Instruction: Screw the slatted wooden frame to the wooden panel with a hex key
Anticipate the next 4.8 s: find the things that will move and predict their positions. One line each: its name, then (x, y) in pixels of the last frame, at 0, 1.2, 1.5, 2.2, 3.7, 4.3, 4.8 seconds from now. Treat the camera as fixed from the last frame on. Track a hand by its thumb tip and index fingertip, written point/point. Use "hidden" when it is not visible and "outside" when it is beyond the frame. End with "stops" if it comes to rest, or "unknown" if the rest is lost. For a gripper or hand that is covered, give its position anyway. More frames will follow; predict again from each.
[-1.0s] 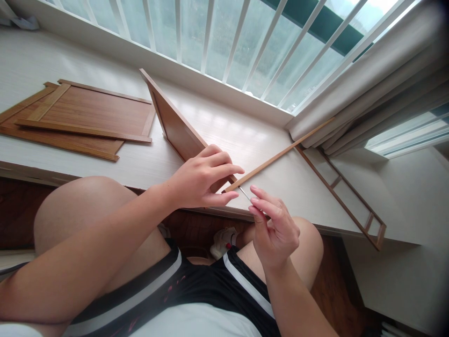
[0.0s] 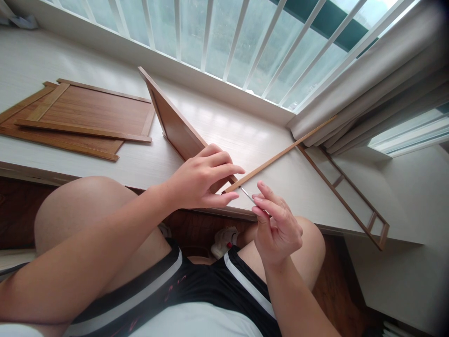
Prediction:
right hand: (255, 208)/(257, 202) (256, 208)/(249, 202) (251, 210)/(247, 202) (252, 209)/(246, 211) (255, 208)/(249, 200) stops

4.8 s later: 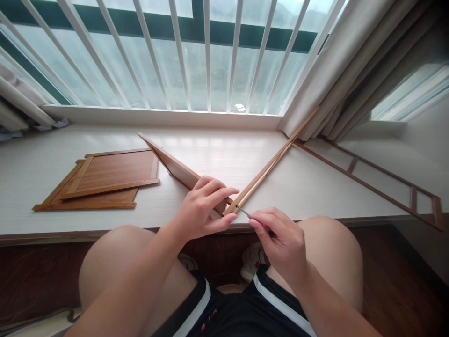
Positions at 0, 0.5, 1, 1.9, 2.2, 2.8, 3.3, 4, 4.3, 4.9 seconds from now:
right hand: (255, 224)/(249, 220) (255, 224)/(248, 218) (255, 222)/(249, 218) (256, 225)/(251, 218) (253, 224)/(247, 218) (254, 224)/(247, 219) (255, 222)/(249, 235) (253, 225)/(247, 223) (252, 224)/(246, 218) (253, 219)/(245, 228)

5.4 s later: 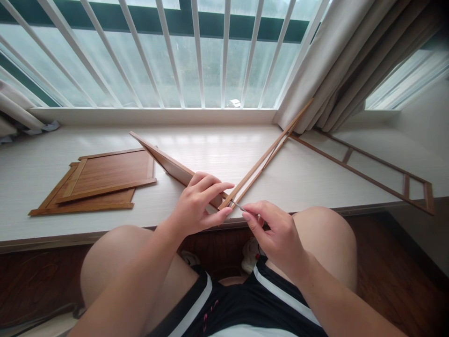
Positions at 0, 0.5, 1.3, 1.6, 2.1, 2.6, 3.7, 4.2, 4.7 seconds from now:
right hand: (248, 217)/(243, 212) (249, 216)/(242, 212) (247, 209)/(241, 228) (246, 216)/(242, 224) (247, 217)/(242, 216) (248, 216)/(242, 213) (249, 214)/(245, 216) (247, 218)/(243, 218) (247, 216)/(244, 220)

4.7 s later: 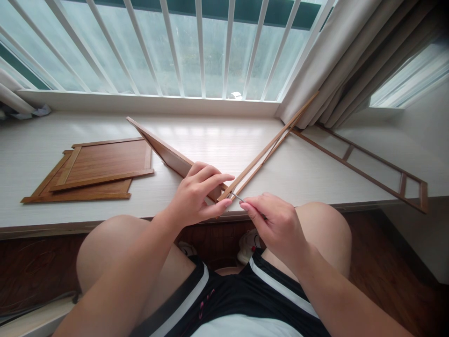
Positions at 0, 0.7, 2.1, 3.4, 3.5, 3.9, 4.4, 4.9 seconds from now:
right hand: (246, 208)/(243, 212) (250, 205)/(247, 227) (253, 212)/(243, 202) (249, 212)/(244, 212) (250, 210)/(243, 213) (251, 205)/(239, 217) (249, 214)/(243, 217) (251, 208)/(243, 208)

